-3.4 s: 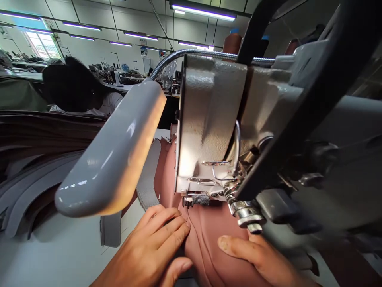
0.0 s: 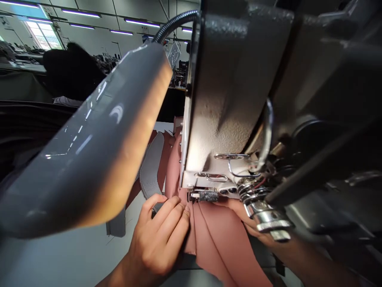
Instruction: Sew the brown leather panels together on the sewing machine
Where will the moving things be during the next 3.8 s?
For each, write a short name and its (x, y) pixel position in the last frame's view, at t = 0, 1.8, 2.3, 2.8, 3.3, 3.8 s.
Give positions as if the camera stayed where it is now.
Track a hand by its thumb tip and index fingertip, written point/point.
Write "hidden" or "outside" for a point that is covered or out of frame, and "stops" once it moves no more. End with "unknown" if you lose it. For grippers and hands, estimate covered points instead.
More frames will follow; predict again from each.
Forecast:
brown leather panel assembly: (206, 223) (174, 176) (174, 167) (170, 166) (172, 176) (174, 186)
left hand: (181, 226)/(191, 217) (183, 212)/(195, 208) (184, 203)/(192, 202) (181, 204)/(190, 203) (177, 204)/(189, 202) (180, 206)/(190, 202)

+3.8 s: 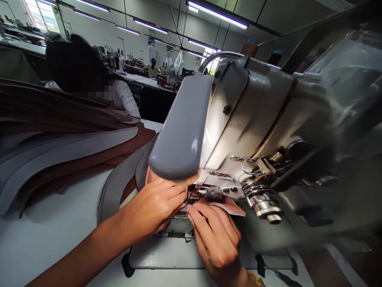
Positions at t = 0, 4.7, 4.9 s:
brown leather panel assembly: (179, 183) (171, 174) (171, 174)
brown leather panel assembly: hidden (178, 283) (168, 269)
left hand: (184, 202)/(192, 199) (193, 262)/(181, 256) (188, 238)/(180, 234)
right hand: (199, 218)/(191, 209) outside/(203, 282) (210, 266)/(193, 228)

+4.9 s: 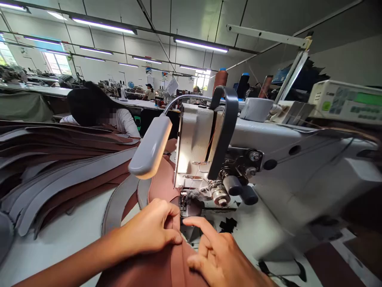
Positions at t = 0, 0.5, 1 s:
brown leather panel assembly: (161, 265) (171, 245) (171, 240)
left hand: (177, 238)/(171, 235) (173, 208)/(170, 210) (175, 204)/(175, 201)
right hand: (198, 262)/(183, 231) (220, 237)/(182, 211) (211, 226)/(189, 210)

